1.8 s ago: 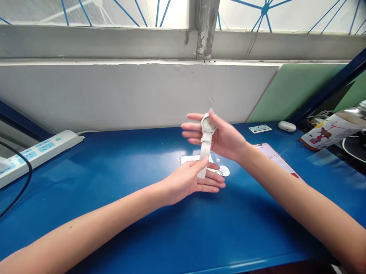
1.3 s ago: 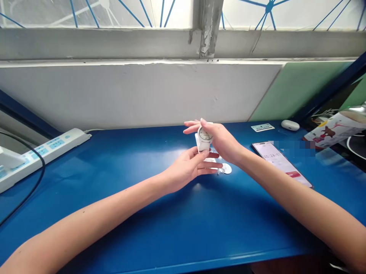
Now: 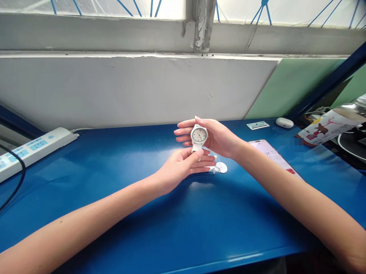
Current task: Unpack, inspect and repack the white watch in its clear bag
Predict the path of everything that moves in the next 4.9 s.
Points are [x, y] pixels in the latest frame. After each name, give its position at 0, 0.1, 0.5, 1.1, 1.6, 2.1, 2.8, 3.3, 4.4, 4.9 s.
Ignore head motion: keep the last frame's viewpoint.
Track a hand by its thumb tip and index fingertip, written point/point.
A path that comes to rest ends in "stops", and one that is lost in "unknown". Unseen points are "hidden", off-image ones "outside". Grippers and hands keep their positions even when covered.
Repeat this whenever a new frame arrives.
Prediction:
white wristwatch: [198, 137] [196, 134] [200, 151] [217, 150] [217, 154] [211, 158] hidden hidden hidden hidden
clear plastic bag with label and tag: [208, 162] [208, 162] [208, 162] [202, 162] stops
left hand: [209, 149]/[212, 156] [205, 147]/[208, 149] [192, 157]/[197, 144] [204, 173]/[202, 152] [200, 168]/[201, 153] [201, 168]/[200, 155] [199, 168]/[200, 154] [200, 168]/[201, 156] [200, 172]/[199, 153] [199, 172]/[200, 154]
right hand: [193, 117]/[180, 128] [194, 117]/[183, 126] [210, 152]/[203, 148] [226, 145]/[221, 143] [223, 149]/[219, 149] [218, 158]/[214, 158] [217, 165]/[204, 149] [217, 163]/[207, 149] [214, 164]/[205, 153] [212, 167]/[203, 158]

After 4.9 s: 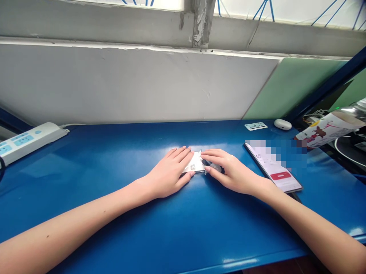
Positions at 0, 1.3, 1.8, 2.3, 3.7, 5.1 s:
white wristwatch: hidden hidden hidden [206, 161] [198, 163] [199, 161]
clear plastic bag with label and tag: [196, 163] [194, 163] [198, 162] [205, 162] [198, 166] [199, 164]
left hand: [194, 174]/[195, 154] [195, 174]/[195, 155] [193, 172]/[198, 151] [194, 176]/[187, 137] [194, 186]/[192, 149] [194, 182]/[190, 148]
right hand: [207, 169]/[198, 159] [204, 164]/[199, 163] [213, 157]/[206, 156] [216, 145]/[214, 150] [207, 185]/[201, 147] [208, 182]/[203, 146]

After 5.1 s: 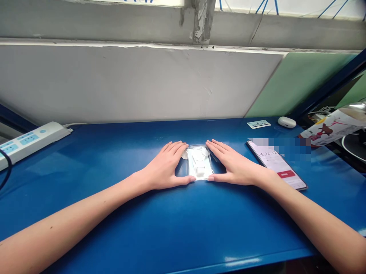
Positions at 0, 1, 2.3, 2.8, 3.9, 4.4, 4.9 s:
clear plastic bag with label and tag: [200, 163] [199, 163] [195, 159] [197, 157] [197, 157] [198, 157] [202, 153]
left hand: [195, 180]/[191, 147] [195, 180]/[190, 147] [192, 170]/[191, 147] unknown
right hand: [209, 180]/[205, 144] [208, 178]/[205, 145] [211, 170]/[204, 146] [213, 167]/[208, 145] [212, 168]/[208, 144] [213, 171]/[207, 145] [218, 149]/[215, 145]

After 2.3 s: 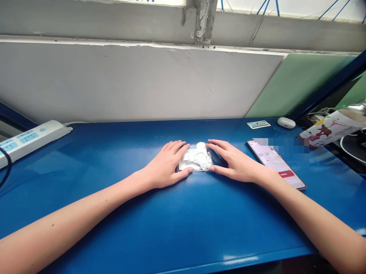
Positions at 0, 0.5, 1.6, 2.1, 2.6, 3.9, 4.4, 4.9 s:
clear plastic bag with label and tag: [196, 158] [198, 157] [197, 157] [199, 157] [203, 153] [200, 159] stops
right hand: [211, 170]/[204, 146] [213, 167]/[208, 145] [213, 167]/[209, 143] [213, 171]/[207, 145] [218, 148]/[215, 145] [217, 173]/[210, 147] [217, 173]/[210, 145] [207, 169]/[205, 147]

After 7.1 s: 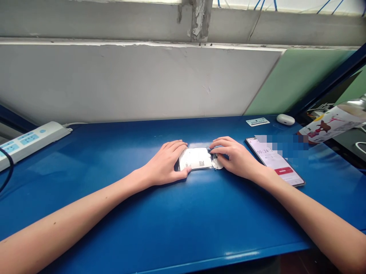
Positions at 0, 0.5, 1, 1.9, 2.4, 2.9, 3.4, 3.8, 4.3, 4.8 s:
white wristwatch: hidden hidden hidden [209, 157] [211, 154] [210, 155] [214, 150] [213, 152] [212, 147] [226, 129]
right hand: [218, 155]/[208, 157] [212, 158]/[205, 150] [209, 163]/[205, 158] [212, 160]/[207, 157] [217, 156]/[214, 155] [210, 162]/[206, 152] [215, 155]/[215, 150] [212, 158]/[208, 150] [216, 149]/[211, 146] [237, 131]/[231, 125]

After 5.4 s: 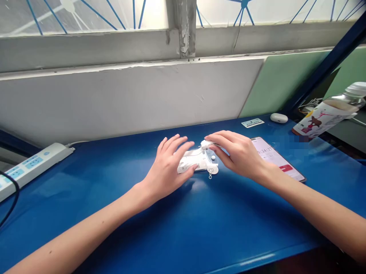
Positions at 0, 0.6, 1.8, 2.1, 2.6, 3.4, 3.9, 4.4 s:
white wristwatch: [205, 145] [191, 136] [189, 142] [189, 143] stops
left hand: [193, 164]/[193, 146] [198, 154]/[208, 163] [196, 155]/[208, 164] [197, 159]/[210, 170] [199, 159]/[210, 169] [197, 156]/[205, 162] [194, 158]/[205, 163] [192, 151]/[201, 157]
right hand: [211, 148]/[204, 143] [186, 123]/[181, 139] [188, 123]/[171, 132] [188, 122]/[171, 132] [181, 130]/[169, 136] [191, 121]/[171, 134] [192, 122]/[173, 133] [185, 131]/[177, 132]

